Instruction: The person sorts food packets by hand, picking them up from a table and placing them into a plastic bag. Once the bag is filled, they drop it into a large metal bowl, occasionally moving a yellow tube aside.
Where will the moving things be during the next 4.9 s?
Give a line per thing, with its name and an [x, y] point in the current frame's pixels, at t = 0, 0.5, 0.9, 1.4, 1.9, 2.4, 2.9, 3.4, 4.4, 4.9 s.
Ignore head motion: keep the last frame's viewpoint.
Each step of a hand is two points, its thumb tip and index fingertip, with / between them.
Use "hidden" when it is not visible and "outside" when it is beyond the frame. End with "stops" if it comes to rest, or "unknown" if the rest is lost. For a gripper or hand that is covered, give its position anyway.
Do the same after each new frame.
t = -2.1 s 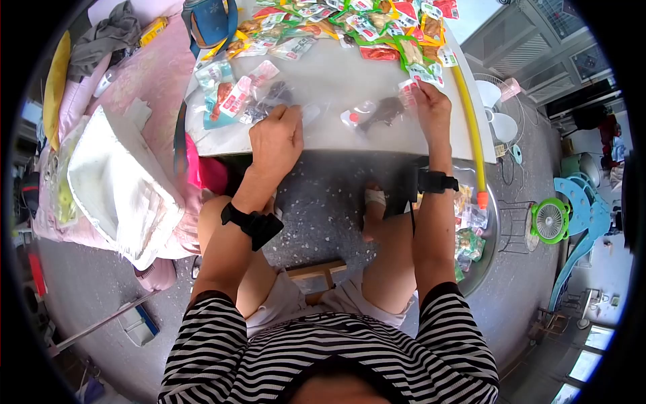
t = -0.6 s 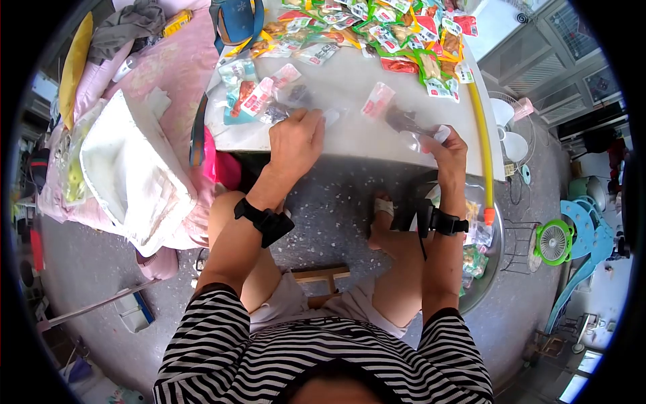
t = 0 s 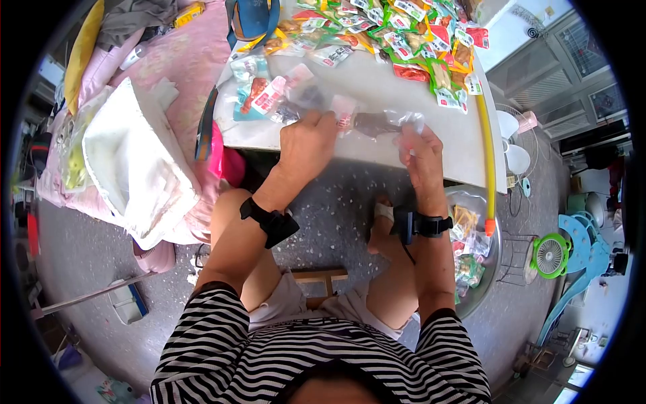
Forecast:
clear packet of dark food with pink label: [373, 123] [314, 106] [297, 97] hidden hidden hidden hidden hidden hidden hidden
clear plastic bag with dark food packets: [298, 101] [295, 103] [295, 98] [301, 103] [336, 111] [365, 128] [392, 152] [387, 213] [482, 293] [449, 267]
left hand: [330, 125]/[331, 116] [331, 131]/[333, 116] [335, 138]/[341, 119] [348, 149]/[344, 121] [349, 145]/[366, 122] [362, 157]/[371, 141] [363, 149]/[369, 131] [356, 150]/[360, 142] [373, 169]/[380, 148] [361, 154]/[367, 134]
right hand: [408, 123]/[402, 124] [356, 131]/[351, 139] [345, 127]/[338, 120] [372, 105]/[372, 112] [384, 113]/[379, 119] [370, 131]/[355, 148] [405, 136]/[383, 154] [383, 176]/[389, 170] [499, 303]/[497, 302] [426, 264]/[425, 261]

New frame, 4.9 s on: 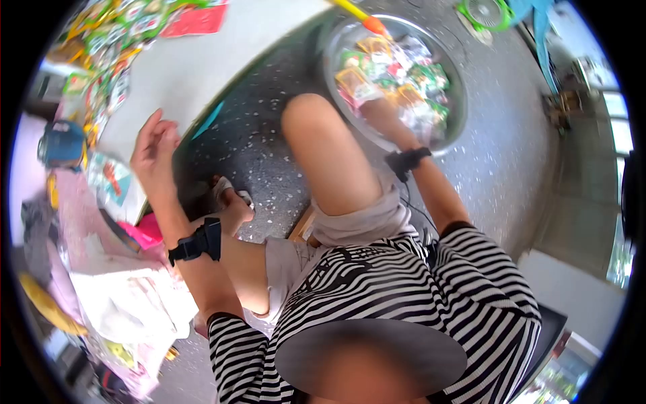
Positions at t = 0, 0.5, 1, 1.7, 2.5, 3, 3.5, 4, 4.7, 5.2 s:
clear plastic bag: hidden hidden hidden [78, 294] [131, 142] [130, 135] [126, 114] [111, 147] [127, 130] [123, 121]
left hand: [168, 128]/[160, 111] [103, 180]/[97, 177] [90, 216]/[81, 217] [69, 303]/[71, 302] [137, 164]/[122, 157] [171, 148]/[165, 148] [156, 154]/[152, 156] [160, 131]/[154, 120] [160, 115]/[158, 121] [157, 120]/[150, 116]
right hand: [365, 111]/[363, 110] [59, 117]/[73, 122] [153, 124]/[156, 126] [157, 131]/[156, 130] [160, 98]/[163, 91] [150, 105]/[138, 100] [161, 76]/[149, 76] [174, 84]/[154, 94] [171, 98]/[179, 102] [163, 95]/[166, 89]

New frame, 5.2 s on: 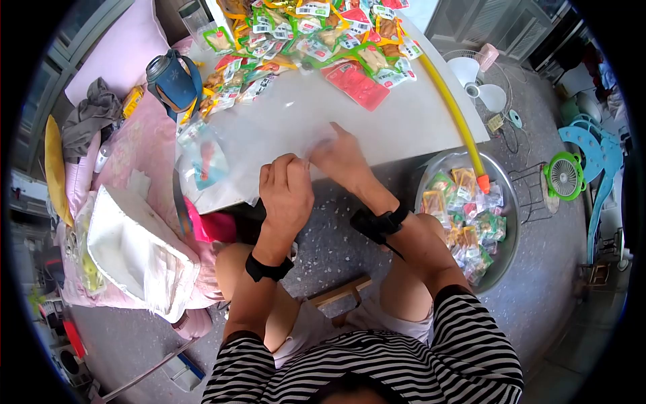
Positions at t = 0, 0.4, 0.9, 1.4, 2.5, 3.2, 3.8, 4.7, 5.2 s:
clear plastic bag: [268, 136] [262, 134] [252, 138] [255, 139] [247, 145] [245, 146] [239, 148] [245, 146] [233, 151]
green-edged food packet: [378, 63] [378, 63] [378, 63] [374, 65] [343, 122] [281, 146] [248, 148] [251, 150] [245, 150]
green-edged food packet: hidden hidden hidden [387, 68] [387, 68] [387, 68] [387, 68] [360, 113] [350, 139]
left hand: [301, 165]/[302, 162] [286, 163]/[286, 147] [293, 163]/[290, 162] [287, 158]/[286, 155] [277, 156]/[275, 162] [285, 164]/[285, 152] [284, 164]/[285, 155] [281, 162]/[281, 158] [277, 159]/[275, 158]
right hand: [313, 144]/[316, 138] [317, 149]/[308, 145] [343, 115]/[347, 100] [357, 93]/[364, 78] [358, 130]/[359, 120] [309, 160]/[303, 146] [337, 118]/[337, 114] [367, 123]/[379, 85] [369, 135]/[358, 130]

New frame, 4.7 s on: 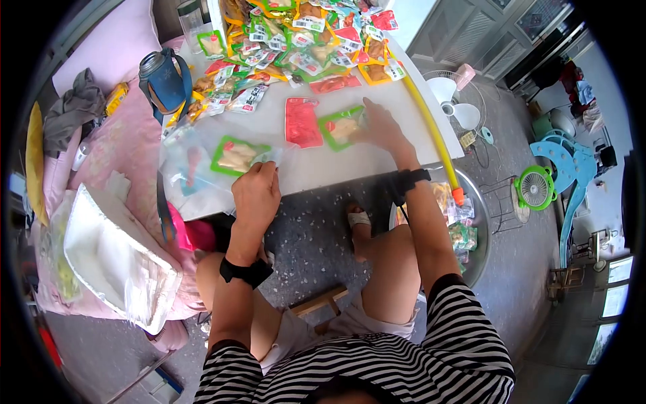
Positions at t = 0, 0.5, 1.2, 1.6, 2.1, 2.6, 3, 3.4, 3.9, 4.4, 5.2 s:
yellow tube with orange ends: [429, 121] [429, 121] [429, 121] [429, 121] [429, 121] [429, 121] [423, 111] [433, 134] [423, 167] [465, 183] [425, 150]
clear plastic bag: [237, 154] [225, 158] [225, 163] [217, 165] [213, 166] [215, 159] stops
green-edged food packet: [242, 158] [232, 161] [217, 166] hidden hidden hidden hidden hidden hidden hidden hidden
green-edged food packet: [345, 128] [339, 152] [249, 162] [228, 168] [220, 170] [220, 167] stops
left hand: [273, 172]/[272, 168] [269, 168]/[267, 167] [273, 177]/[272, 164] [270, 177]/[272, 169] [256, 180]/[255, 178] [259, 174]/[257, 178] [257, 173]/[255, 177] [259, 172]/[255, 175] stops
right hand: [352, 138]/[365, 103] [360, 150]/[348, 144] [282, 179]/[273, 175] [272, 174]/[274, 181] [335, 149]/[334, 155] [317, 75]/[314, 83] [428, 134]/[440, 131] [438, 169]/[446, 166] [447, 244]/[456, 234] [465, 269]/[476, 257] [439, 218]/[449, 194]

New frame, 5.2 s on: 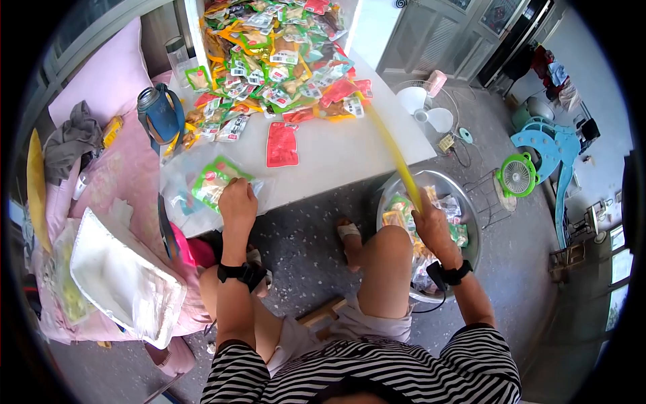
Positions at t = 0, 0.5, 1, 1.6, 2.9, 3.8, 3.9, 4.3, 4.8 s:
yellow tube with orange ends: [394, 154] [387, 182] [369, 100] [319, 106] [410, 139] [387, 119] stops
orange-edged food packet: [342, 108] [315, 135] [318, 144] stops
orange-edged food packet: hidden hidden hidden [234, 48] [260, 139] stops
right hand: [417, 213]/[421, 190] [432, 266]/[439, 240] [408, 176]/[414, 146] [381, 176]/[372, 142] [425, 213]/[435, 189] [386, 133]/[394, 125] [355, 111]/[363, 108] [282, 74]/[295, 69] [279, 70]/[288, 69]

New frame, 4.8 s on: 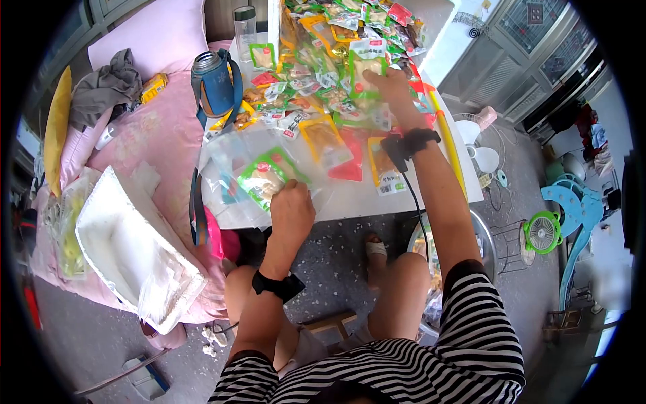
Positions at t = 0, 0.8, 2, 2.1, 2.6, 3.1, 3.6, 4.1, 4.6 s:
clear plastic bag: [260, 172] [263, 181] [256, 180] [255, 180] [261, 174] [266, 174] [287, 175] [294, 179] [308, 188]
green-edged food packet: [368, 69] [349, 202] [329, 209] [320, 194] [276, 180] [278, 174] [294, 168] hidden hidden
left hand: [305, 193]/[302, 195] [317, 197]/[315, 193] [316, 206]/[313, 204] [316, 207]/[313, 204] [316, 210]/[318, 199] [323, 211]/[316, 200] [319, 206]/[323, 199] [325, 207]/[329, 203] [323, 203]/[325, 194]
right hand: [365, 75]/[372, 76] [348, 218]/[345, 209] [340, 217]/[333, 204] [330, 206]/[322, 191] [319, 195]/[312, 184] [348, 170]/[347, 173] [340, 169]/[341, 165] [323, 186]/[321, 198] [332, 164]/[330, 180]

